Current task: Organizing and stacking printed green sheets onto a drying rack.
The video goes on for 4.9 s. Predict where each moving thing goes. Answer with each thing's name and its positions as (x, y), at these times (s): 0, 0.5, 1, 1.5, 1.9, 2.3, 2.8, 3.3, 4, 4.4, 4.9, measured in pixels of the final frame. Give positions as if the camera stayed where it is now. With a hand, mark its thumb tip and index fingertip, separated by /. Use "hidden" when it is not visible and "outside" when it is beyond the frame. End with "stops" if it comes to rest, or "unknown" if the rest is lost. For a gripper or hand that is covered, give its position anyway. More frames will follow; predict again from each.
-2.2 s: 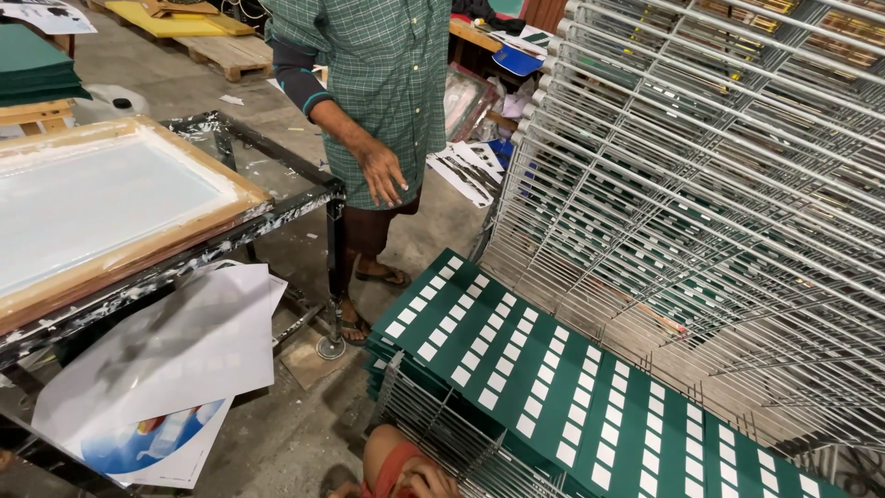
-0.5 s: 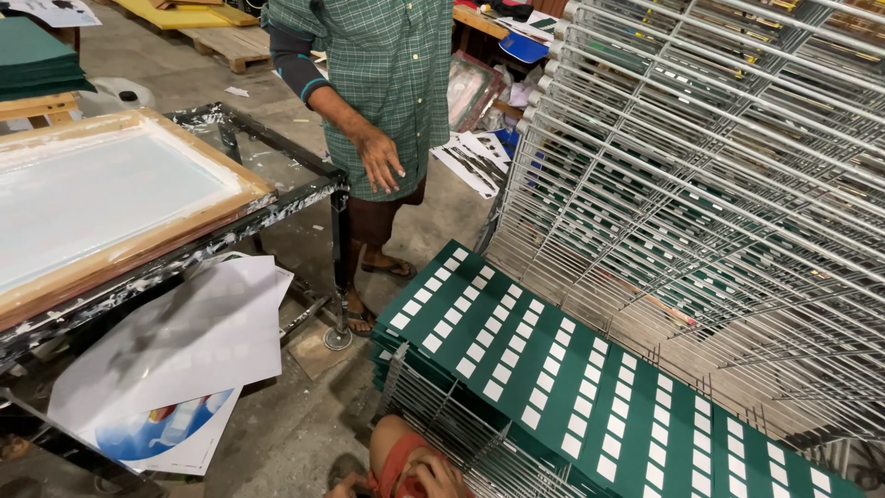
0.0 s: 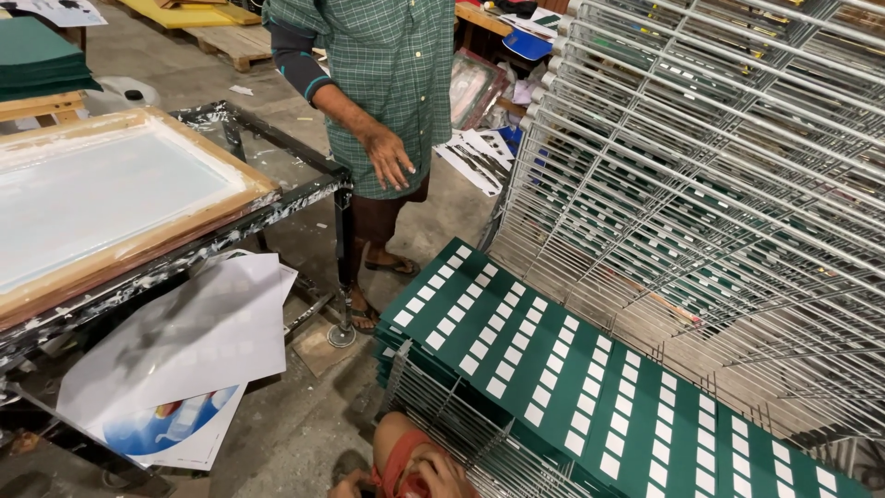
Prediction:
bunch of hinged grey wire shelves: (722, 188) (722, 188) (722, 188) (722, 188) (722, 188) (722, 188) (722, 188) (722, 188) hidden hidden (611, 318)
left hand: (363, 468)/(370, 473) outside/(372, 487) outside/(369, 497) outside/(370, 497) outside outside outside outside/(366, 497) outside/(371, 495) outside outside
right hand: (406, 485)/(416, 467) (405, 496)/(413, 473) outside/(411, 480) stops

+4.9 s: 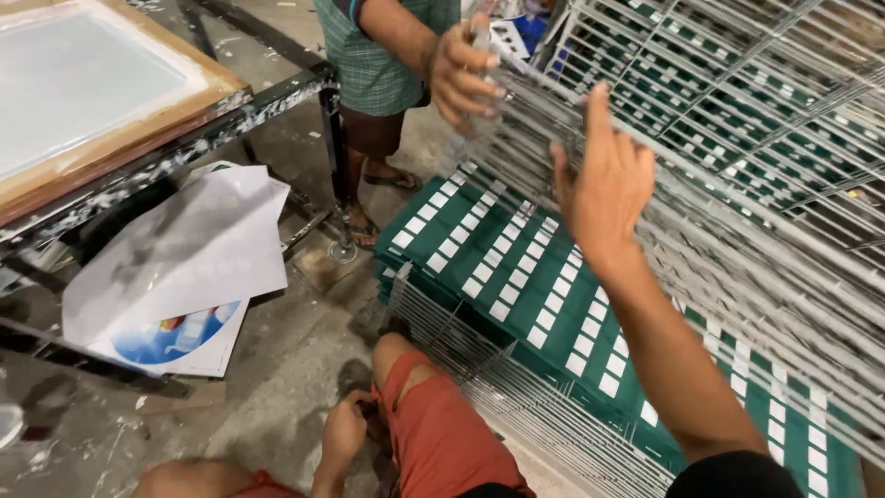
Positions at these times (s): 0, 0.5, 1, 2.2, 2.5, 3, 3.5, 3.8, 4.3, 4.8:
bunch of hinged grey wire shelves: (698, 221) (623, 279) (611, 286) (598, 263) (600, 261) (604, 259) (609, 258) (607, 255) (608, 254) (665, 197)
single hinged grey wire shelf: hidden hidden hidden hidden hidden hidden (598, 311) (599, 308) (603, 298) (637, 271)
left hand: (354, 415)/(367, 398) (359, 410)/(372, 397) (407, 293)/(409, 279) (417, 189)/(417, 182) (417, 190)/(415, 178) (417, 190)/(417, 181) (457, 303)/(461, 300) (460, 292)/(471, 297) (475, 282)/(485, 280) (527, 216)/(539, 219)
right hand: (558, 151)/(612, 94) (487, 250)/(503, 217) (479, 277)/(493, 248) (488, 254)/(508, 226) (487, 253)/(509, 226) (488, 253)/(513, 227) (494, 242)/(520, 215) (493, 239)/(520, 213) (493, 238)/(518, 210) (568, 157)/(599, 116)

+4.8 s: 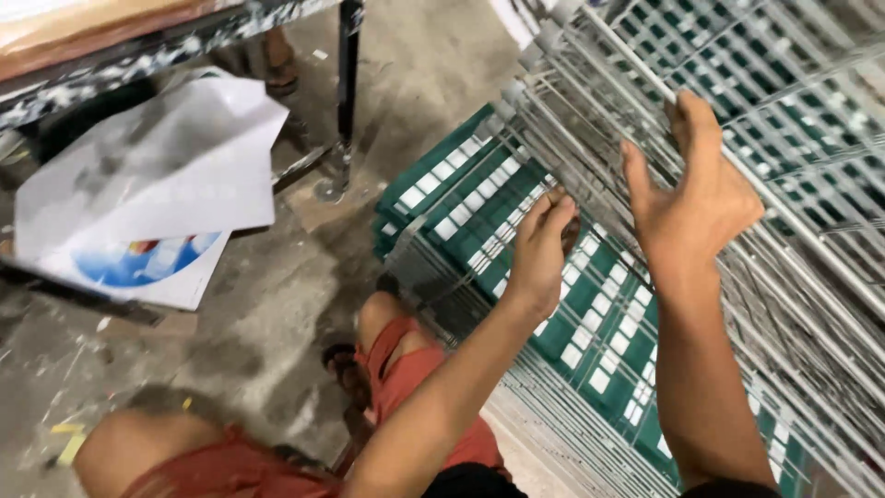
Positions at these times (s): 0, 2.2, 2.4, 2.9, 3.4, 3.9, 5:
bunch of hinged grey wire shelves: (719, 208) (812, 156) (854, 143) (854, 133) outside (863, 110) (777, 145)
single hinged grey wire shelf: (657, 277) (584, 324) (588, 324) (594, 311) stops
left hand: (565, 200)/(576, 206) (441, 297)/(418, 287) (448, 297)/(424, 289) (464, 283)/(460, 275) (603, 167)/(603, 162) (711, 107)/(706, 104) (632, 161)/(601, 139)
right hand: (634, 144)/(692, 103) (784, 74)/outside (784, 81)/outside (767, 74)/outside (786, 54)/outside (793, 1)/outside (690, 27)/outside

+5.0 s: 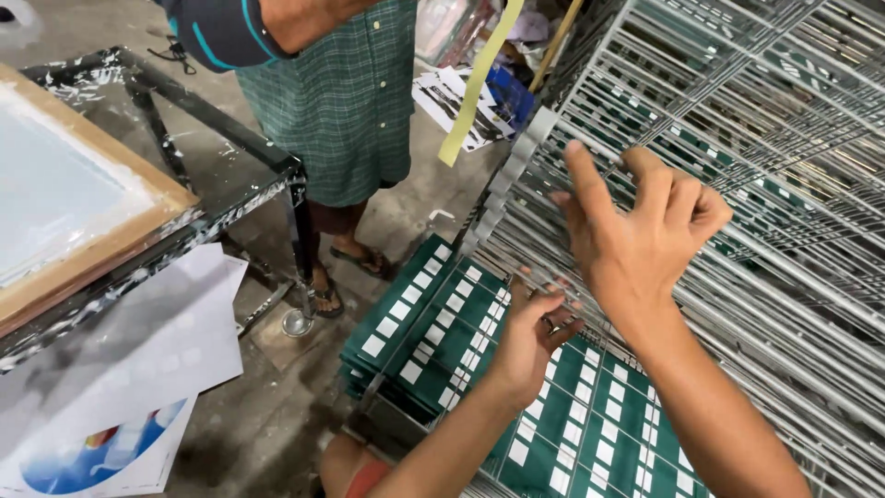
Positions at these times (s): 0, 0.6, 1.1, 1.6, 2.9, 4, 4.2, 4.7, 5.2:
bunch of hinged grey wire shelves: (678, 284) (672, 279) (697, 306) (709, 288) (703, 263) (694, 259) stops
left hand: (554, 296)/(529, 262) (557, 301)/(533, 259) (554, 299)/(530, 261) (551, 293)/(524, 258) (548, 287)/(526, 254) (544, 271)/(522, 241) stops
right hand: (566, 191)/(583, 147) (611, 191)/(539, 153) (598, 207)/(530, 152) (608, 179)/(581, 139) (551, 179)/(594, 141) (568, 149)/(613, 120) (571, 145)/(615, 120) (562, 143)/(604, 130) (559, 143)/(597, 135)

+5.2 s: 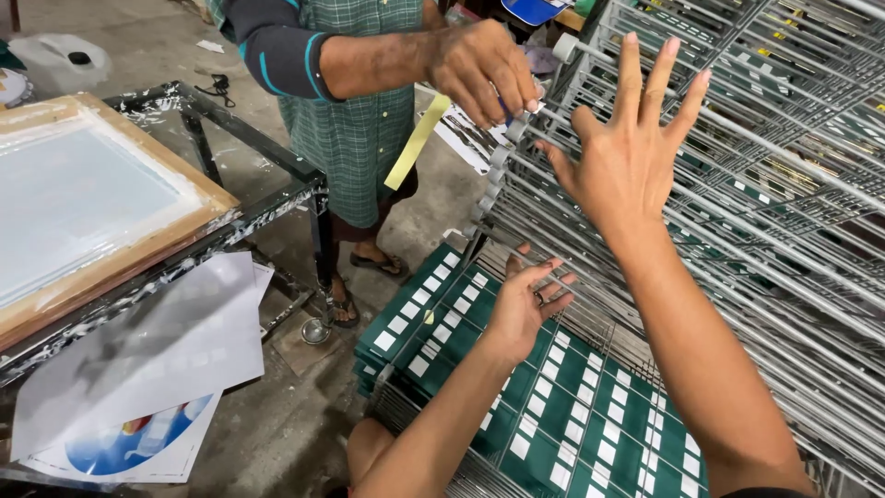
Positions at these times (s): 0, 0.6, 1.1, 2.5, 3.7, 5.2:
bunch of hinged grey wire shelves: (684, 249) (681, 247) (681, 245) (656, 220) (722, 343) (720, 326)
single hinged grey wire shelf: (579, 393) (579, 393) (579, 393) (579, 393) (598, 425) (604, 415)
left hand: (543, 268)/(529, 245) (542, 268)/(528, 245) (541, 270)/(528, 244) (612, 218)/(615, 216) (598, 240)/(585, 207) (642, 275)/(611, 244)
right hand: (556, 152)/(589, 145) (566, 154)/(595, 135) (567, 135)/(620, 72) unknown

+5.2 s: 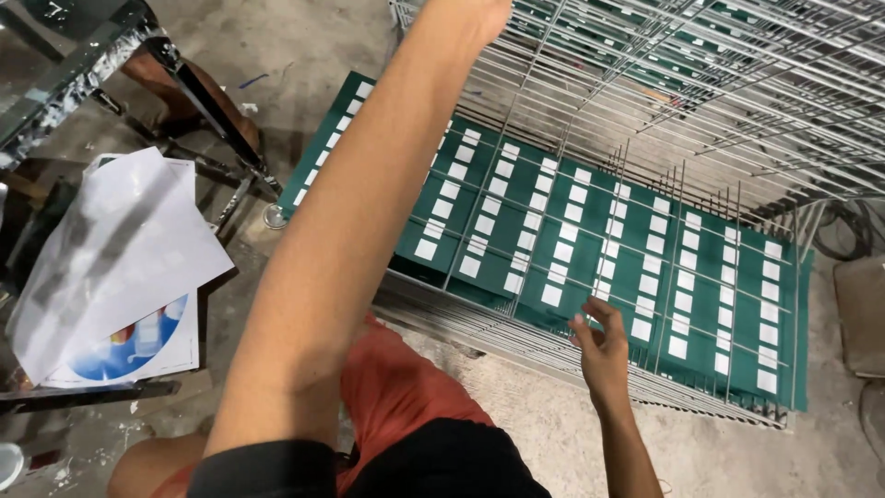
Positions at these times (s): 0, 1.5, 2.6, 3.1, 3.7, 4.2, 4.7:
bunch of hinged grey wire shelves: (650, 76) hidden (491, 51) hidden hidden hidden hidden
right hand: (579, 316)/(592, 301) (540, 318)/(550, 301) (501, 177)/(524, 147) (237, 435)/(214, 402) (272, 413)/(253, 387) (281, 415)/(266, 390) (191, 330)/(192, 319)

